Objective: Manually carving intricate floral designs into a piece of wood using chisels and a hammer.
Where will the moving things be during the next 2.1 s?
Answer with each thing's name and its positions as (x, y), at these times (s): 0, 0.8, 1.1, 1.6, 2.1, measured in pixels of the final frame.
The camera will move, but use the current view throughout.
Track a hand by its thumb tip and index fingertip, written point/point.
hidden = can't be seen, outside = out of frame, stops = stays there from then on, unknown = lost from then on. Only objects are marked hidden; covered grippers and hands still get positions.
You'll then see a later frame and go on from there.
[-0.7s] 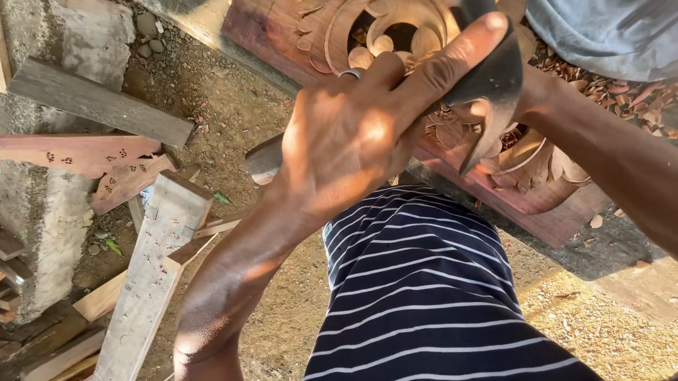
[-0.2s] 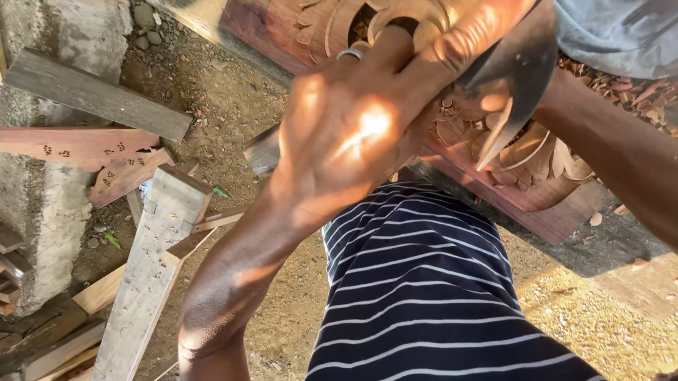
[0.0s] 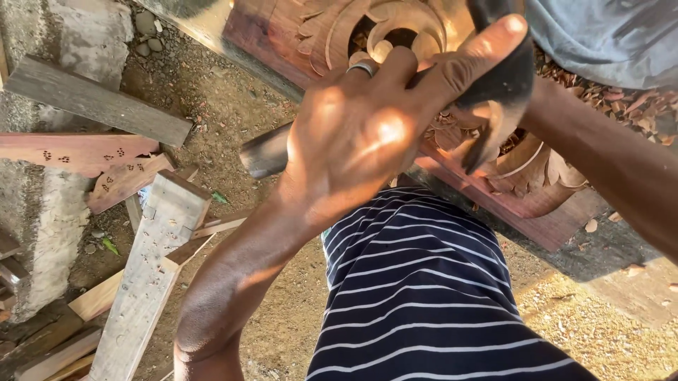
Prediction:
black claw hammer: (489, 85) (504, 59) (541, 75) (515, 106) (522, 118)
left hand: (449, 106)/(485, 45) (434, 122)/(474, 17) (423, 85)/(505, 27) (470, 74)/(554, 44) (483, 115)/(554, 56)
right hand: (445, 116)/(442, 99) (455, 126)/(454, 104) (450, 123)/(452, 102) (449, 71)/(483, 42) (450, 128)/(469, 90)

